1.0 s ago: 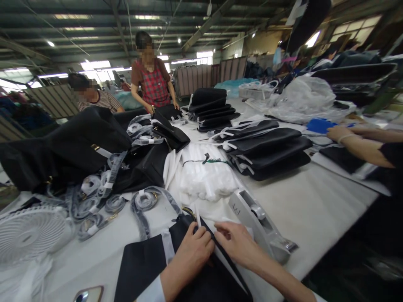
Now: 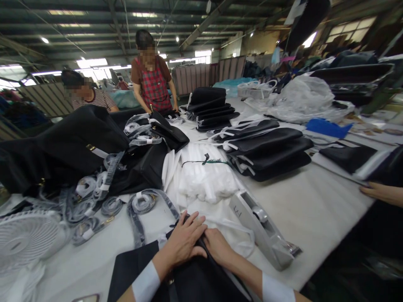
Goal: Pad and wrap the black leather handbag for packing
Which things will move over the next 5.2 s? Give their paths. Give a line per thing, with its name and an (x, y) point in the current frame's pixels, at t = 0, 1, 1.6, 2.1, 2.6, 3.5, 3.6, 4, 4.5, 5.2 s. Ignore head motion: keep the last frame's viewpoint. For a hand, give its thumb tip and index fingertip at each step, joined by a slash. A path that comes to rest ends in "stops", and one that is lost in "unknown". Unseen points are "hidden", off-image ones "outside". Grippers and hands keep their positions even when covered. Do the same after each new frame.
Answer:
black leather handbag: (173, 277) (146, 267) (137, 285) (137, 285) outside outside outside outside outside (143, 301)
white foam padding strip: hidden hidden (167, 170) (166, 218) outside (92, 296) (97, 291) (112, 281) hidden hidden
left hand: (207, 253)/(206, 227) (183, 208)/(188, 201) (174, 184)/(171, 186) (148, 257)/(157, 265) outside outside outside outside outside outside

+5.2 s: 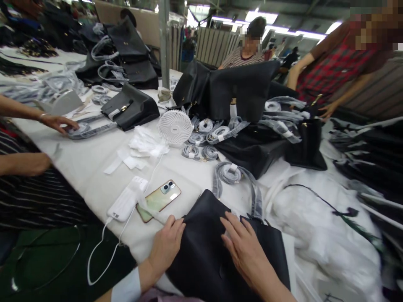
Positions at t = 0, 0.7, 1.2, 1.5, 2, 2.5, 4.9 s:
black leather handbag: (224, 252) (230, 273) (230, 255) (241, 261) (234, 264) (232, 264) (227, 249)
long translucent wrapping strip: hidden outside outside outside outside outside (282, 281)
left hand: (182, 224)/(185, 223) (224, 276)/(237, 262) (221, 273)/(238, 267) outside outside outside (229, 296)/(245, 287)
right hand: (223, 236)/(218, 220) (226, 298)/(232, 265) (271, 293)/(298, 294) outside/(286, 288) outside outside (252, 264)/(240, 268)

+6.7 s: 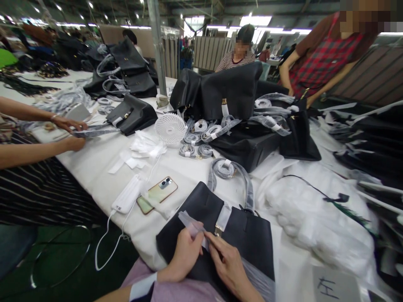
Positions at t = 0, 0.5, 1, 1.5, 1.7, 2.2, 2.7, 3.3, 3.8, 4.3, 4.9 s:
long translucent wrapping strip: (205, 237) (204, 236) (199, 233) (195, 229) (184, 219) (177, 217) (174, 212) (173, 213) (172, 212) (177, 217) (174, 212)
left hand: (206, 229)/(203, 225) (181, 208)/(179, 215) (188, 236)/(190, 213) (187, 236)/(188, 211) (177, 232)/(182, 216) (171, 207)/(168, 210) unknown
right hand: (211, 245)/(203, 232) (206, 242)/(200, 229) (204, 242)/(200, 228) (197, 234)/(190, 226) (188, 230)/(179, 217) (190, 230)/(181, 217) (190, 229)/(182, 216) (190, 229)/(182, 217) (189, 229)/(181, 217) (189, 229)/(181, 216) (184, 234)/(178, 217)

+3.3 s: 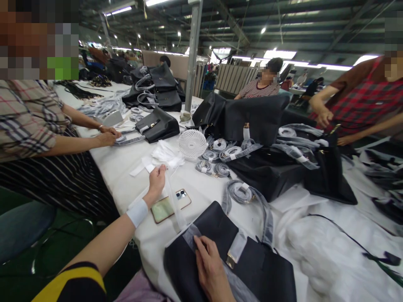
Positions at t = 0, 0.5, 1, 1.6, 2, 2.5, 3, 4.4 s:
long translucent wrapping strip: (186, 230) (184, 228) (189, 235) (186, 228) (185, 235) (185, 236) (207, 256) (224, 281)
left hand: (163, 165)/(166, 169) (148, 163)/(162, 168) (188, 224)/(183, 226) (188, 210)/(192, 218) (183, 207)/(191, 215) (182, 206)/(190, 203) (203, 249)/(211, 233) (203, 260)/(220, 245)
right hand: (200, 252)/(194, 237) (199, 252)/(193, 236) (200, 252)/(193, 235) (194, 256)/(190, 235) (195, 258)/(189, 238) (188, 261)/(185, 235) (188, 263)/(184, 237) (245, 292)/(239, 283)

